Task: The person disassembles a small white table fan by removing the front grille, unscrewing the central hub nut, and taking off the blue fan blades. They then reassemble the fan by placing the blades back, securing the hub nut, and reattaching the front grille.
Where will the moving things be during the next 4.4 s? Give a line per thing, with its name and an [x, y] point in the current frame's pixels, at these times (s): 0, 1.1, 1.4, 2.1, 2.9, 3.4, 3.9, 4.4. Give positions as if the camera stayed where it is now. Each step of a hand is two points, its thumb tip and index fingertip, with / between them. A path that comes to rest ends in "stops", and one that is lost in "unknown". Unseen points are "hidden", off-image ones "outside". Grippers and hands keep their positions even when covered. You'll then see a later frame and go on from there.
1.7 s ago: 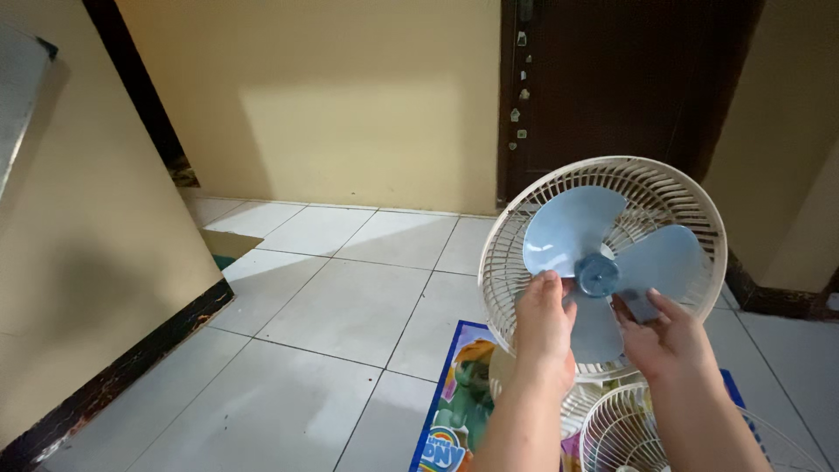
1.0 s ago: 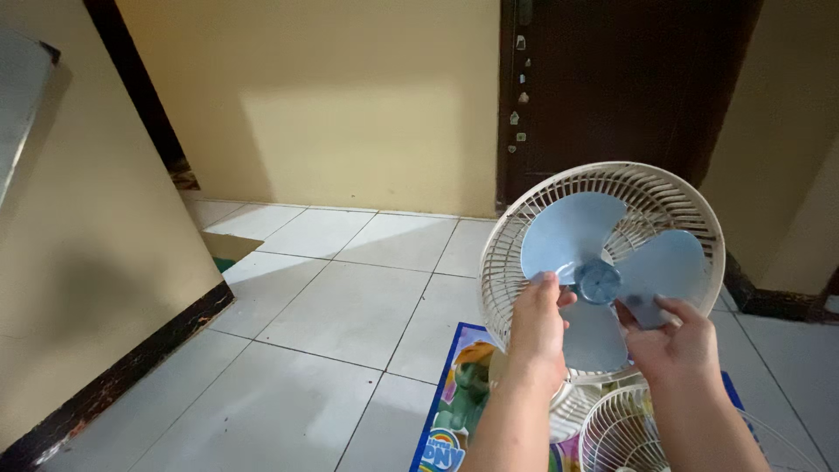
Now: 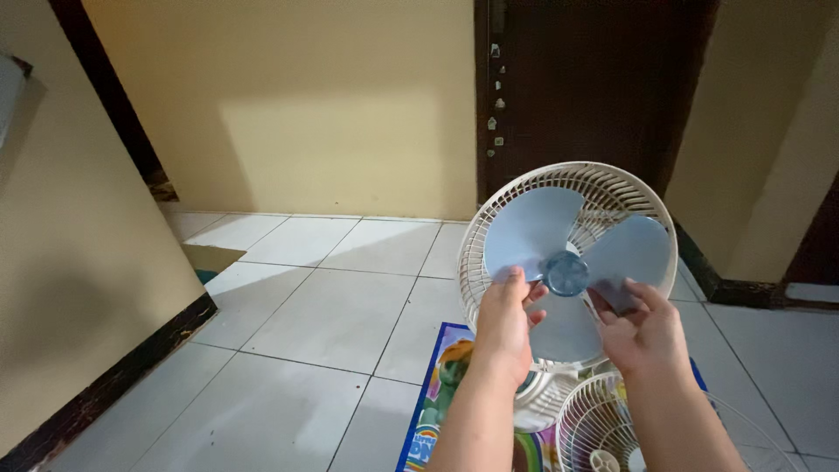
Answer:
blue three-blade fan propeller: [565, 274] [611, 294] [629, 309] [636, 346] [641, 391] [634, 415] [634, 433] [645, 458]
left hand: [514, 272]/[529, 270] [541, 287]/[566, 288] [562, 299]/[583, 299] [572, 326]/[592, 332] [594, 374]/[606, 389] [595, 399]/[601, 417] [601, 418]/[604, 427] [603, 443]/[603, 453]
right hand: [633, 285]/[617, 285] [690, 298]/[680, 296] [716, 307]/[721, 312] [717, 329]/[708, 327] [714, 376]/[703, 375] [705, 405]/[699, 413] [701, 431]/[694, 430] [717, 452]/[720, 453]

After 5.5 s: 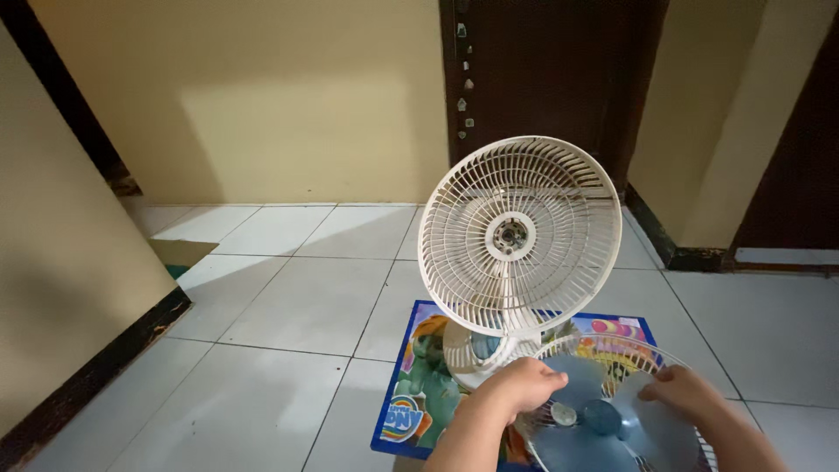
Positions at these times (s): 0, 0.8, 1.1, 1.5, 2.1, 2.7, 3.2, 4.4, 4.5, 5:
blue three-blade fan propeller: [602, 418] [547, 372] stops
left hand: [565, 380]/[555, 387] [494, 284]/[499, 280] [455, 264]/[463, 262] [428, 263]/[431, 255] [421, 263]/[411, 250] [409, 268]/[412, 254] [406, 271]/[412, 254] [420, 272]/[408, 244] [425, 276]/[407, 248] [438, 272]/[411, 239]
right hand: [643, 394]/[649, 389] [613, 320]/[630, 312] [611, 296]/[630, 295] [615, 280]/[630, 278] [610, 268]/[631, 252] [609, 270]/[621, 252] [605, 273]/[622, 253] [602, 280]/[613, 257] [602, 279]/[617, 261] [605, 279]/[618, 265]

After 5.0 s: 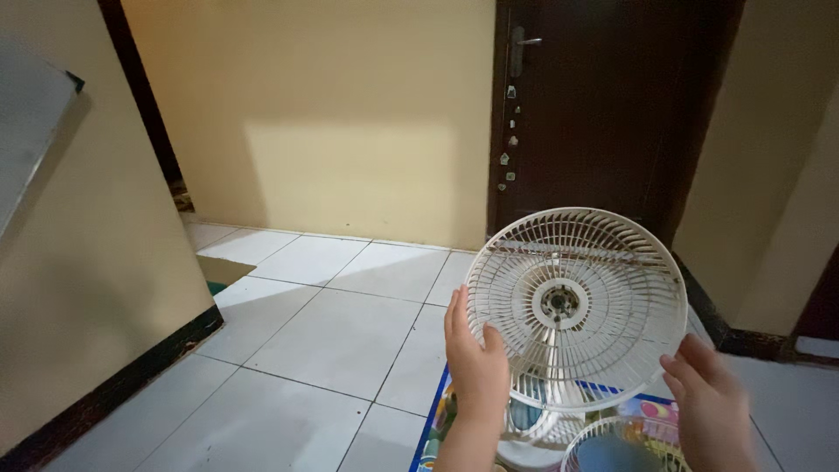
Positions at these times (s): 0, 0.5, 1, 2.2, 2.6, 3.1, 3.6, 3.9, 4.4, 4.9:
left hand: [489, 325]/[463, 287] [507, 326]/[481, 282] [514, 329]/[495, 287] [607, 394]/[619, 391] [614, 440]/[619, 428] [603, 447]/[607, 439] [600, 462]/[596, 449] [596, 466]/[588, 451] outside/[582, 462] outside/[590, 466]
right hand: [667, 356]/[681, 340] [673, 357]/[700, 352] [673, 354]/[692, 345] [680, 385]/[670, 376] [672, 401]/[659, 395] [660, 398]/[643, 396] [657, 402]/[646, 408] [644, 410]/[635, 413] [624, 440]/[622, 449] [624, 451]/[631, 462]

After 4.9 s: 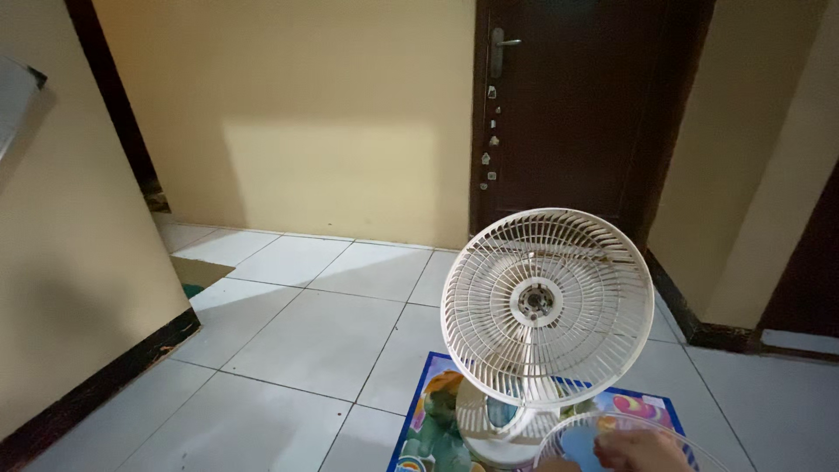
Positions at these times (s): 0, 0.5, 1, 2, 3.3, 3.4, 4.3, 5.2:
small white hub nut: hidden hidden hidden hidden [560, 378] [559, 375] [566, 354] [569, 365]
left hand: outside/[570, 458] [585, 471]/[575, 458] [587, 470]/[577, 457] [578, 459]/[567, 445] [554, 374]/[544, 365] [557, 366]/[548, 361] [562, 357]/[554, 340] [572, 371]/[560, 353]
right hand: [604, 442]/[610, 453] [597, 440]/[599, 451] [614, 468]/[610, 463] [603, 435]/[599, 439] [579, 364]/[561, 361] [582, 358]/[563, 357] [583, 350]/[572, 342] [616, 462]/[626, 463]

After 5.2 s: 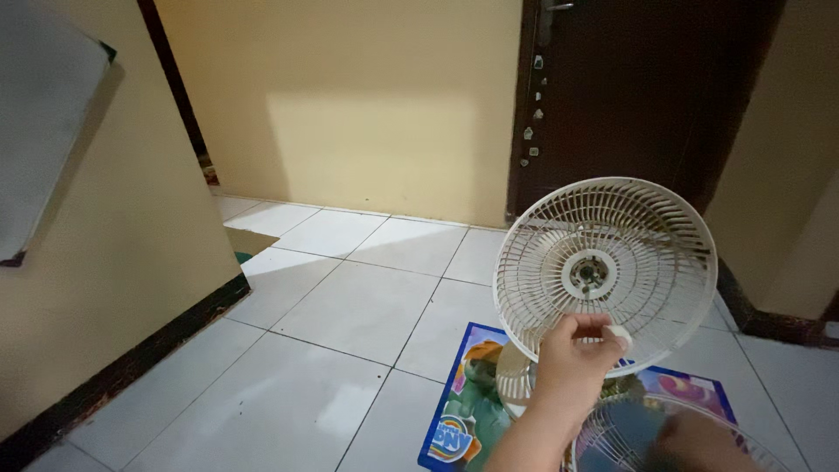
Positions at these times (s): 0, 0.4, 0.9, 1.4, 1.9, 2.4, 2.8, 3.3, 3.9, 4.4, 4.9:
blue three-blade fan propeller: [642, 439] [643, 439] [641, 432] [667, 420] [695, 422] [700, 418] [719, 401] [755, 344] [664, 299] [607, 272] [598, 275]
small white hub nut: [617, 337] [628, 353] [641, 376] [623, 422] hidden hidden hidden hidden hidden hidden hidden
left hand: [622, 342]/[608, 325] [629, 353]/[618, 344] [644, 384]/[633, 362] [630, 427]/[617, 414] [613, 445]/[596, 421] [621, 453]/[612, 441] [632, 401]/[634, 396] [632, 338]/[651, 356] [578, 339]/[583, 322] [546, 327]/[547, 314] [542, 322]/[544, 310]
right hand: [654, 441]/[663, 443] [653, 449]/[664, 449] [656, 450]/[670, 448] [679, 445]/[699, 443] [696, 421]/[728, 439] [694, 417]/[715, 429] [707, 401]/[716, 405] [691, 357]/[733, 345] [656, 331]/[690, 305] [658, 342]/[685, 310] [630, 336]/[652, 307]

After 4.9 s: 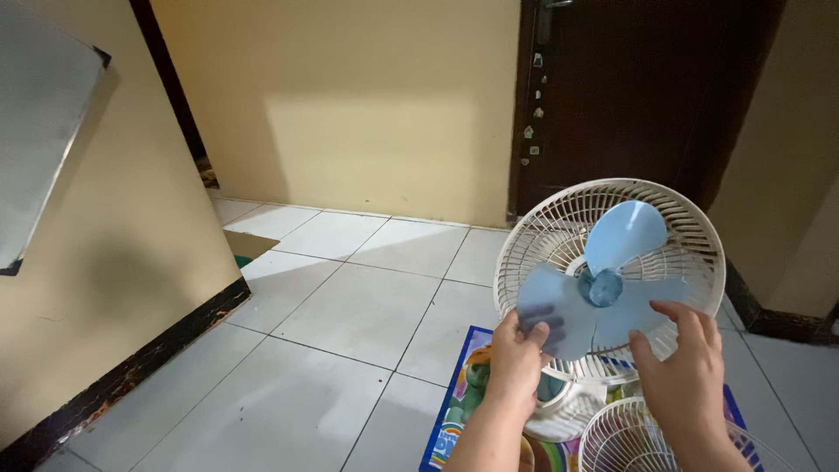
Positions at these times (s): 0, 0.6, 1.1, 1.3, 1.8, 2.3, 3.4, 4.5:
left hand: [545, 324]/[547, 311] [538, 320]/[536, 307] [538, 320]/[535, 306] [538, 320]/[535, 308] [538, 316]/[538, 306] [538, 319]/[538, 306] [537, 312]/[536, 300] [534, 314]/[532, 303]
right hand: [634, 338]/[657, 309] [641, 337]/[665, 310] [657, 333]/[689, 307] [658, 332]/[693, 312] [669, 332]/[689, 314] [666, 333]/[684, 315] [681, 330]/[686, 311] [662, 333]/[678, 311]

